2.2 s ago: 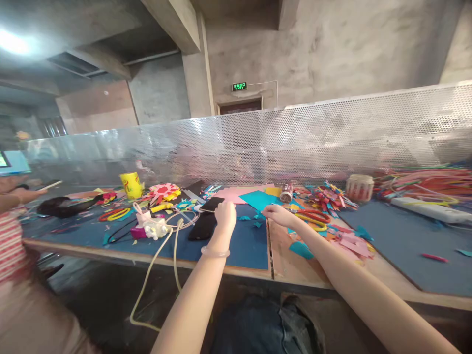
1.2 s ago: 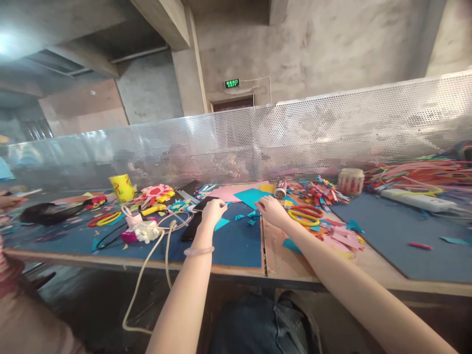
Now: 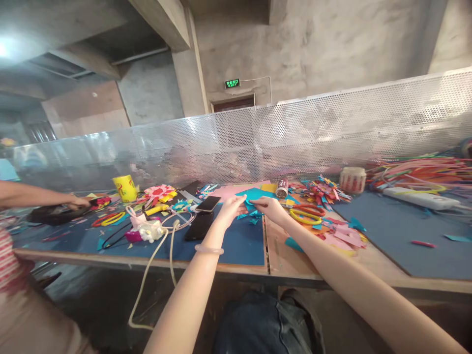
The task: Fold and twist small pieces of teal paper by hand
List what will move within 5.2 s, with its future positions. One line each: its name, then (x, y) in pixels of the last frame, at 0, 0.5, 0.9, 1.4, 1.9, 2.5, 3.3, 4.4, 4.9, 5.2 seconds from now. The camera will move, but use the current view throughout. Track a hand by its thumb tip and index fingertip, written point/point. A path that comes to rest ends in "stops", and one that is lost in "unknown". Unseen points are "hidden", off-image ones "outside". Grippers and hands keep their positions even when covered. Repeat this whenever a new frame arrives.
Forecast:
left hand: (246, 197)/(247, 199) (251, 204)/(249, 200) (254, 207)/(251, 204) (253, 207)/(249, 203) (253, 208)/(250, 204) (252, 206)/(249, 201) (257, 213)/(248, 192) (255, 209)/(246, 192) (251, 203)/(249, 201) (249, 200)/(251, 203)
right hand: (256, 206)/(249, 202) (252, 208)/(250, 205) (253, 206)/(252, 203) (253, 205)/(252, 204) (252, 207)/(253, 205) (253, 208)/(254, 205) (254, 206)/(256, 208) (254, 206)/(257, 210) (252, 211)/(252, 200) (253, 206)/(250, 205)

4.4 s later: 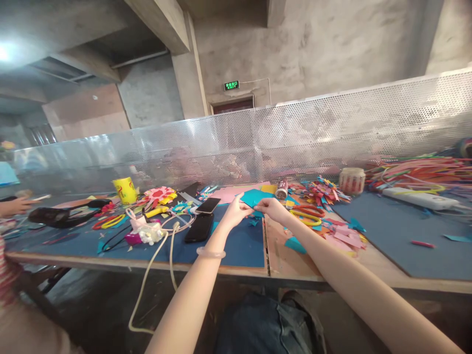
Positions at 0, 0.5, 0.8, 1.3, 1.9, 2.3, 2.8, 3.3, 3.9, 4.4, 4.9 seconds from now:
left hand: (255, 211)/(245, 193) (251, 205)/(249, 202) (249, 202)/(251, 205) (250, 205)/(249, 202) (249, 206)/(250, 205) (248, 206)/(250, 205) (248, 205)/(248, 204) (249, 205)/(249, 201) (249, 203)/(250, 202) (249, 201)/(250, 196) (251, 200)/(252, 198)
right hand: (254, 208)/(257, 211) (252, 213)/(252, 202) (253, 207)/(250, 207) (258, 202)/(258, 196) (256, 206)/(253, 199) (252, 210)/(250, 198) (253, 208)/(251, 199) (253, 209)/(249, 201) (253, 206)/(248, 199) (253, 202)/(252, 199) (254, 200)/(254, 203)

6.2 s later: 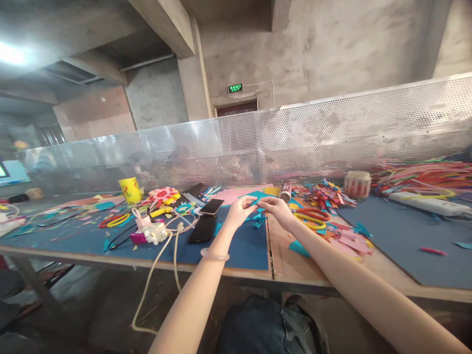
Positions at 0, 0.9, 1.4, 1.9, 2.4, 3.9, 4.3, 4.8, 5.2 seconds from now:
right hand: (260, 203)/(259, 203) (260, 202)/(260, 205) (260, 203)/(260, 205) (260, 202)/(259, 205) (256, 208)/(257, 212) (260, 207)/(264, 212) (258, 210)/(261, 214) (254, 208)/(258, 212) (252, 208)/(255, 213)

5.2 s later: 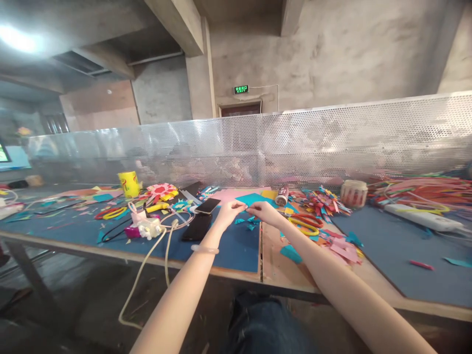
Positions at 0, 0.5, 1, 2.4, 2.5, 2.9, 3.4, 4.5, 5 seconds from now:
right hand: (247, 210)/(249, 215) (246, 211)/(249, 219) (248, 211)/(252, 218) (252, 209)/(250, 201) (252, 210)/(250, 202) (251, 210)/(249, 203) (252, 206)/(251, 201) (251, 207)/(249, 205) (248, 207)/(247, 208)

